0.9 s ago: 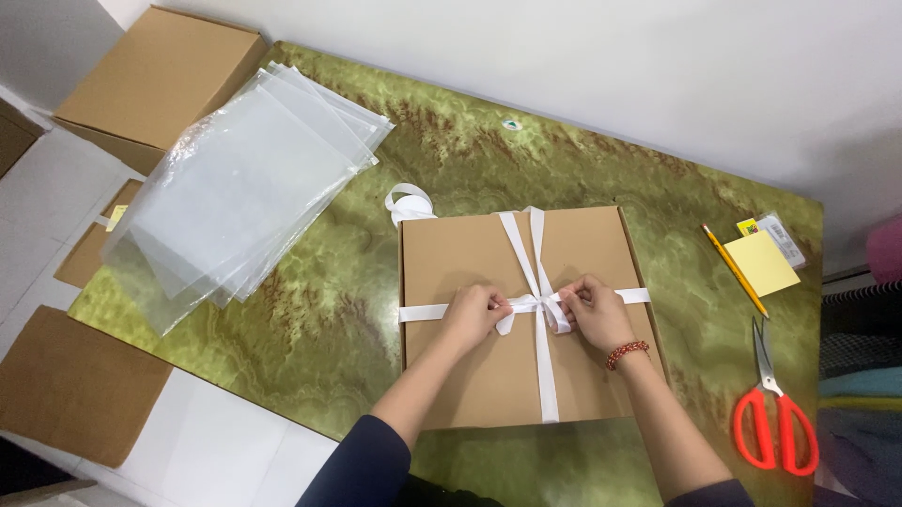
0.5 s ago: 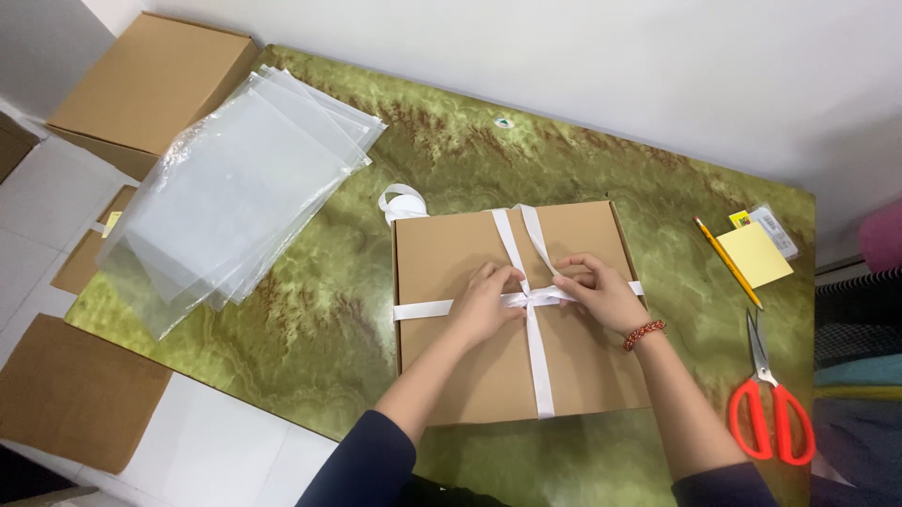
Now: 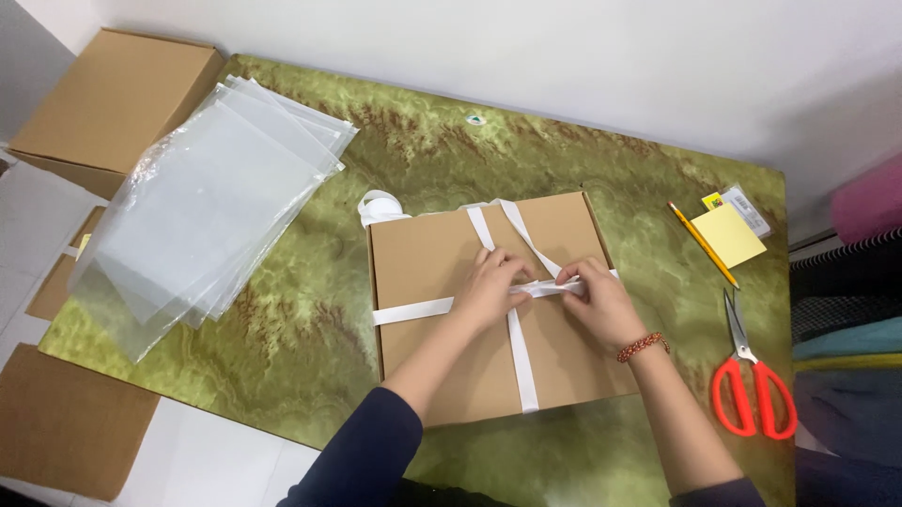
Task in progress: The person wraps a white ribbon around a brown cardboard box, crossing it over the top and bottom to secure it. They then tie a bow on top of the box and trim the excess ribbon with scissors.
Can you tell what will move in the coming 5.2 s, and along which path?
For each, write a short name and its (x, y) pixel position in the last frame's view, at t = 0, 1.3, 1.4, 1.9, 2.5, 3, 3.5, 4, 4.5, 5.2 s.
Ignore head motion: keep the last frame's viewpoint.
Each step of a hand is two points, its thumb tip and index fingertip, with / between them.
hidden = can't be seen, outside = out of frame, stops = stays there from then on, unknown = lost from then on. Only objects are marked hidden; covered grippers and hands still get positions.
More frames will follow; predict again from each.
white ribbon: (533, 290) (511, 294) (516, 295) (514, 300) (505, 301) stops
red-handled scissors: (747, 366) (743, 368) (744, 375) (768, 370) (642, 348) (622, 327) (611, 309) (599, 309) stops
left hand: (527, 300)/(529, 278) (563, 270)/(557, 273) (566, 276)/(562, 276) (562, 283)/(558, 268) (543, 265)/(538, 269) (543, 269)/(538, 256) (543, 268)/(538, 262) (537, 267)/(536, 263) (539, 273)/(521, 261) (540, 275)/(512, 266)
right hand: (565, 302)/(559, 286) (719, 397)/(761, 395) (706, 395)/(759, 401) (736, 377)/(748, 380) (662, 355)/(607, 358) (635, 323)/(602, 359) (628, 305)/(600, 343) (617, 304)/(602, 348) (608, 305)/(610, 352) (616, 302)/(606, 340)

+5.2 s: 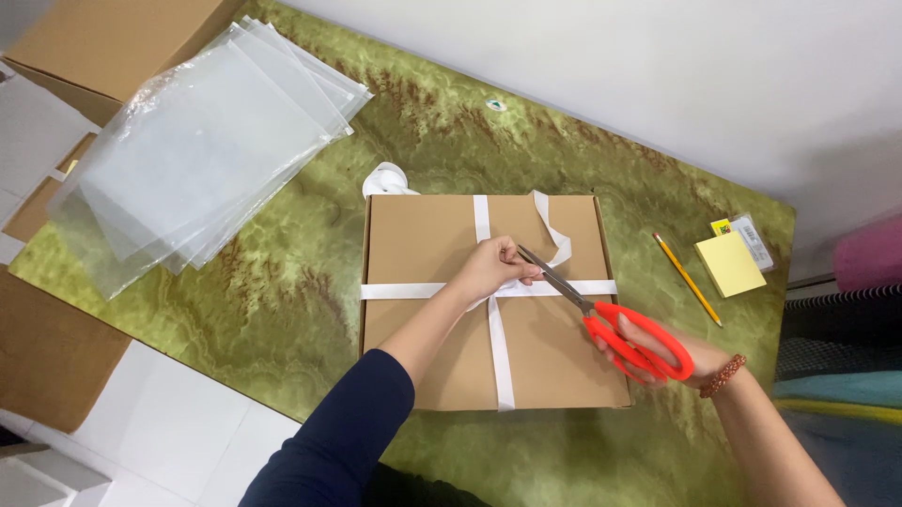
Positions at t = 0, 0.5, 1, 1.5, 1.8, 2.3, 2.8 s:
red-handled scissors: (596, 311) (611, 306) (676, 322) (661, 334) (661, 332) (666, 343) (666, 343)
left hand: (539, 272)/(512, 258) (537, 266)/(520, 252) (546, 267)/(547, 258) (513, 230)/(517, 233) (452, 260)/(451, 257) (465, 309)/(455, 293) (459, 294)/(462, 291)
right hand: (613, 310)/(596, 346) (629, 306)/(607, 346) (652, 341)/(679, 345) (637, 356)/(680, 349) (646, 359)/(683, 346) (534, 288)/(541, 273) (536, 259)/(534, 256)

